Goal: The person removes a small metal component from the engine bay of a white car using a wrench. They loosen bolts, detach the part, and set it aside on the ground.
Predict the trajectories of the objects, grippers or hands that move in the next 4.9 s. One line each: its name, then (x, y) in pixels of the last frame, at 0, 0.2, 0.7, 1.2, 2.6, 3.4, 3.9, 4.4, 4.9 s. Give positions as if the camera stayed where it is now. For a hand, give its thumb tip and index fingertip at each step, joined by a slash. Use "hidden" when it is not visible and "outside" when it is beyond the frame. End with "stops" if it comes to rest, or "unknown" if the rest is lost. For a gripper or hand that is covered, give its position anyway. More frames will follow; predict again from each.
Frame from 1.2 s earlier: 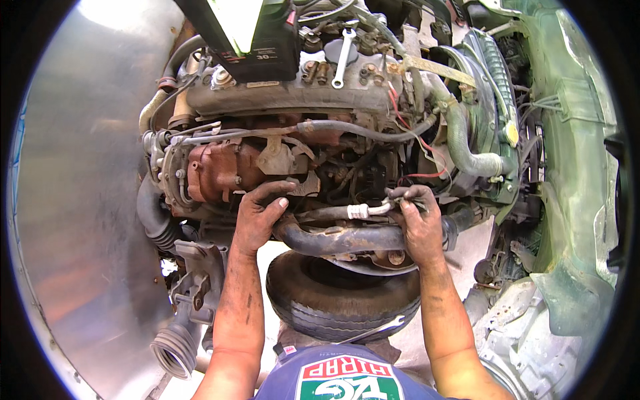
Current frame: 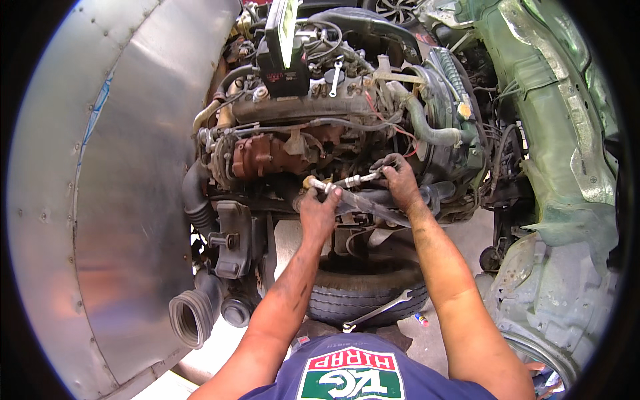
long grey hose with metal crimp and yellowish end fitting: (358, 202) (366, 195) (361, 181) (354, 180) (345, 244) (345, 244) (345, 244) (374, 249) (361, 257)
short dark hose with silver crimp and elbow fitting: (353, 181) (355, 180) (351, 180) (349, 180) (340, 185) (351, 187) (343, 178) stops
left hand: (340, 194)/(328, 192) (336, 190)/(315, 182) (344, 211)/(336, 185) (337, 210)/(329, 182) (315, 279)/(313, 278) (316, 254)/(317, 249) (326, 272)/(330, 264) (321, 254)/(327, 249) (323, 257)/(319, 247)
right hand: (383, 169)/(382, 164) (381, 171)/(380, 166) (371, 193)/(373, 188) (370, 214)/(375, 196) (384, 185)/(379, 180) (386, 188)/(386, 184) (383, 200)/(389, 182) (338, 251)/(339, 243) (372, 226)/(370, 224)

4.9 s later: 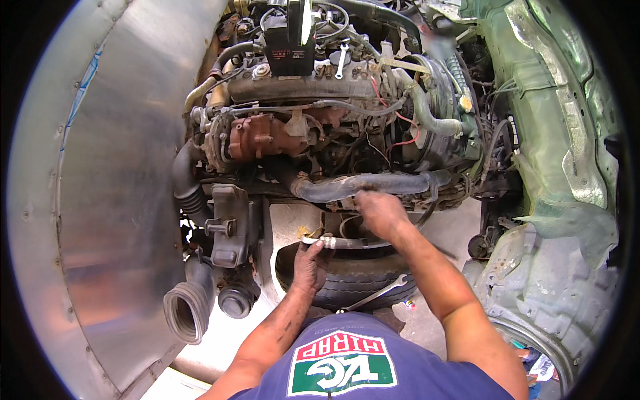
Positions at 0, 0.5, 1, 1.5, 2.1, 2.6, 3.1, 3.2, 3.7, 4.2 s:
long grey hose with metal crimp and yellowish end fitting: (366, 243) (368, 223) (364, 222) (375, 223) stops
short dark hose with silver crimp and elbow fitting: (358, 163) (358, 163) (358, 163) (364, 184) (360, 179) (361, 192) (362, 181) (361, 179) (353, 181) (353, 181)
thin bent piece of wire: hidden hidden (403, 113) (432, 191) (391, 170) (378, 250) hidden hidden hidden hidden
left hand: (321, 242)/(317, 232) (321, 211)/(320, 208) (314, 224)/(307, 215) (366, 195)/(361, 185) (361, 189)/(357, 179) (353, 215)/(369, 200) (348, 197)/(360, 159) (347, 191)/(356, 155) (338, 252)/(336, 225) (258, 353)/(265, 341)
right hand: (371, 211)/(368, 209) (419, 219)/(425, 211) (386, 136)/(382, 142) (421, 201)/(408, 205) (372, 198)/(370, 184) (388, 266)/(387, 250) (408, 302)/(410, 298) (409, 308)/(411, 304) (406, 355)/(405, 354) (352, 363)/(352, 362)

